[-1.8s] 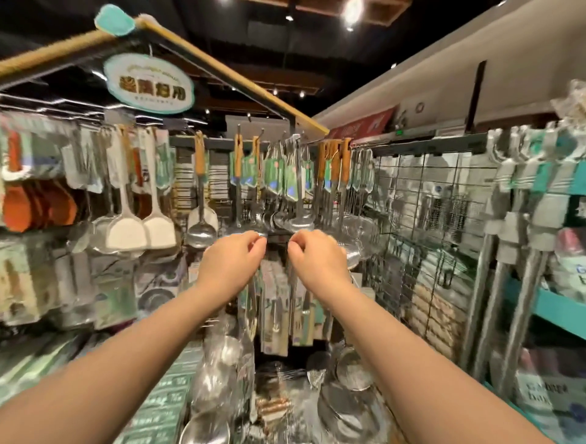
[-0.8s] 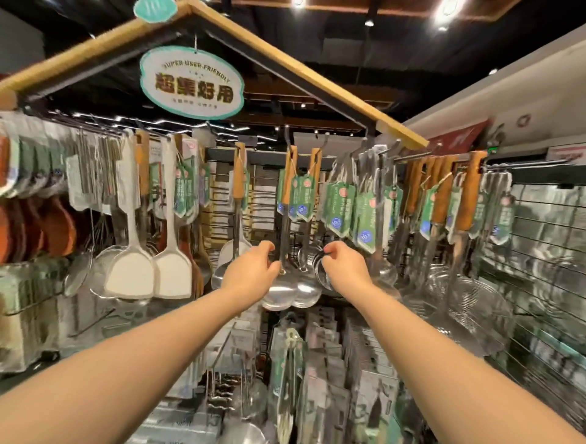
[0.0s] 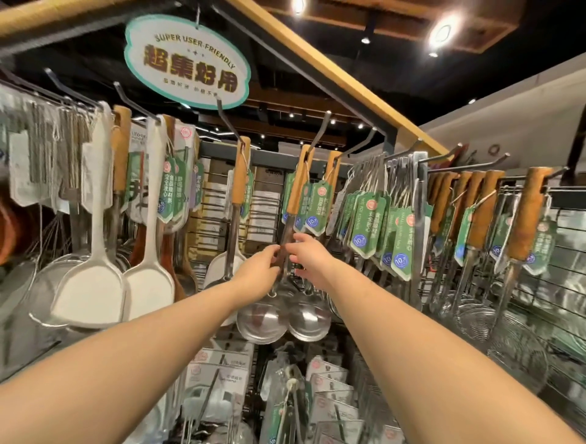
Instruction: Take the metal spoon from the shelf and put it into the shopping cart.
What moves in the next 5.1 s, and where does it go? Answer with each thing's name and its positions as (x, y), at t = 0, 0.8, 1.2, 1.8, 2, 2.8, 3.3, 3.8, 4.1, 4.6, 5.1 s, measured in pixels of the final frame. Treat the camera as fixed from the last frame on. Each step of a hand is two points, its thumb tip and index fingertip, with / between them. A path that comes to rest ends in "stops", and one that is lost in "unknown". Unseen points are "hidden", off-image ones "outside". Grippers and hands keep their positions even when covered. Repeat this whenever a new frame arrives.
metal ladle with light wooden handle: (285, 245) (289, 258) (315, 296) hidden hidden (85, 266) (141, 237) (139, 252) (117, 255) hidden hidden
metal ladle with light wooden handle: (234, 229) (234, 229) (234, 229) (234, 229) (234, 229) (234, 229) (231, 232) (221, 241) (213, 248) outside hidden
left hand: (277, 263)/(278, 241) (287, 279)/(288, 291) (317, 302)/(322, 322) unknown
right hand: (284, 246)/(286, 236) (286, 238)/(277, 246) (304, 241)/(292, 257) (121, 330)/(94, 398) (195, 315)/(146, 380) (215, 257)/(234, 259) (198, 249)/(238, 242) (222, 239)/(207, 256) (215, 242)/(196, 266) outside unknown

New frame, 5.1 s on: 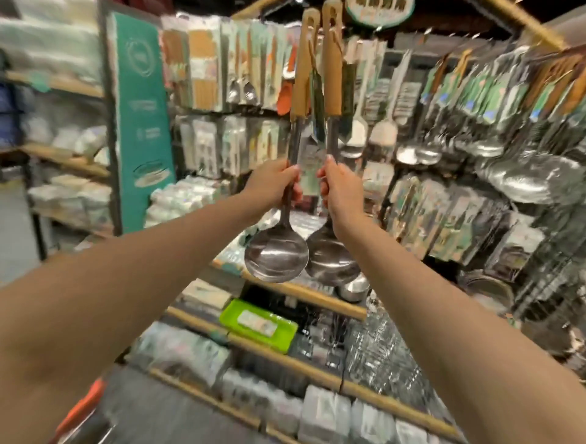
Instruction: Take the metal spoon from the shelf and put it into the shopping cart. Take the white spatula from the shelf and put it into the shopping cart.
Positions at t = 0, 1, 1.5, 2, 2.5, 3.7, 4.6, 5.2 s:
metal ladle with light wooden handle: (292, 156) outside outside outside outside hidden hidden hidden
metal ladle with light wooden handle: (332, 151) outside (24, 413) (27, 414) outside hidden hidden hidden
left hand: (297, 167)/(300, 179) outside outside outside outside (329, 218)/(329, 219) (345, 140)/(345, 142) (342, 99)/(338, 92)
right hand: (328, 156)/(317, 176) outside (29, 420)/(35, 436) (24, 425)/(39, 423) outside/(8, 405) (341, 221)/(336, 222) (357, 144)/(354, 148) (363, 98)/(370, 96)

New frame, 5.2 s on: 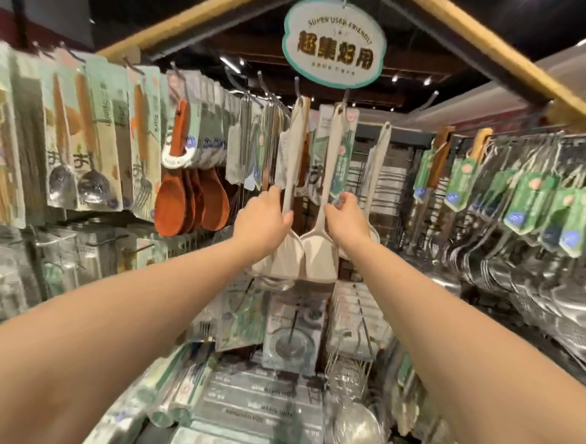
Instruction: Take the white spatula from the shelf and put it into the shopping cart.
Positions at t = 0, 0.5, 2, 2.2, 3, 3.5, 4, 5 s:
white spatula: (290, 188) (291, 198) (267, 213) (265, 212) (264, 441) hidden hidden hidden
white spatula: (326, 194) (323, 199) (333, 212) (336, 204) outside hidden hidden hidden
left hand: (289, 207)/(278, 191) (293, 160)/(287, 160) (298, 72)/(306, 113) (295, 62)/(304, 100) (301, 305)/(312, 315) unknown
right hand: (328, 202)/(338, 194) (331, 163)/(335, 167) (352, 76)/(332, 117) (351, 50)/(324, 93) (357, 307)/(338, 313) unknown

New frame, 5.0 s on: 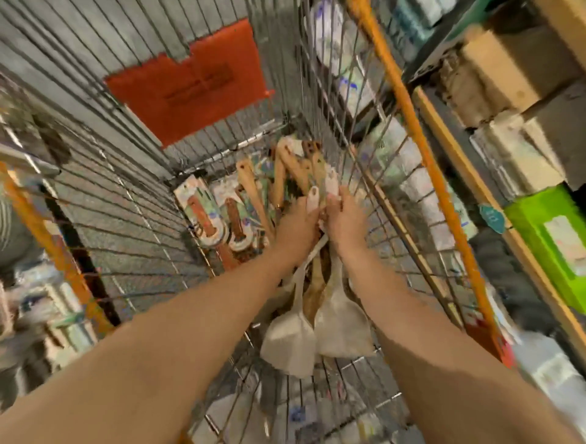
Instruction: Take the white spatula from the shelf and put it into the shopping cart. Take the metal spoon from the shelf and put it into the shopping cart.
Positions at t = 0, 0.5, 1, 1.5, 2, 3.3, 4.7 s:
white spatula: (300, 282) (296, 275) (314, 324) stops
white spatula: (336, 265) (341, 261) (388, 354) stops
left hand: (318, 203)/(311, 200) (321, 222)/(315, 212) outside unknown
right hand: (331, 193)/(333, 188) (334, 218)/(341, 206) outside unknown

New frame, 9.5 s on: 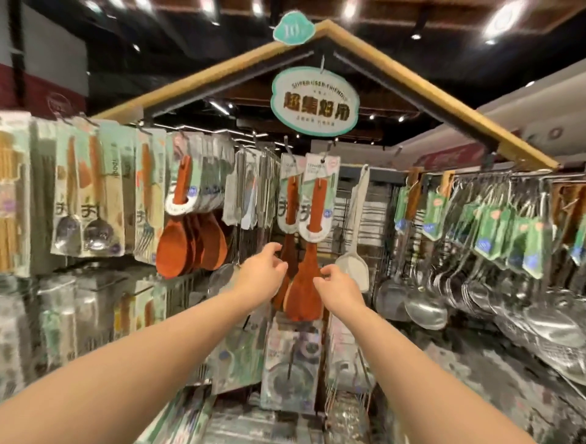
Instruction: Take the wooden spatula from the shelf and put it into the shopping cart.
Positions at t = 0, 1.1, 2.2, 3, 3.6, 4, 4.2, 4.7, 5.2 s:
red-brown wooden spatula with card label: (311, 247) (304, 264) (308, 243) (267, 255) (267, 254) (257, 261) (252, 261) (248, 256) (242, 272)
light bamboo spatula: hidden hidden hidden (311, 241) (312, 241) (319, 250) (315, 261) (310, 268) (301, 287)
left hand: (284, 257)/(279, 242) (305, 258)/(313, 264) (313, 249)/(325, 257) (269, 257)/(273, 257) (258, 261)/(266, 254) (252, 261)/(260, 253) (245, 258)/(254, 255) (238, 253)/(244, 251) (222, 280)/(225, 278)
right hand: (316, 275)/(320, 270) (304, 274)/(299, 264) (305, 278)/(297, 268) (327, 260)/(326, 260) (306, 228)/(309, 225) (311, 213)/(315, 194) (309, 213)/(313, 189) (306, 210)/(309, 184) (295, 212)/(305, 181)

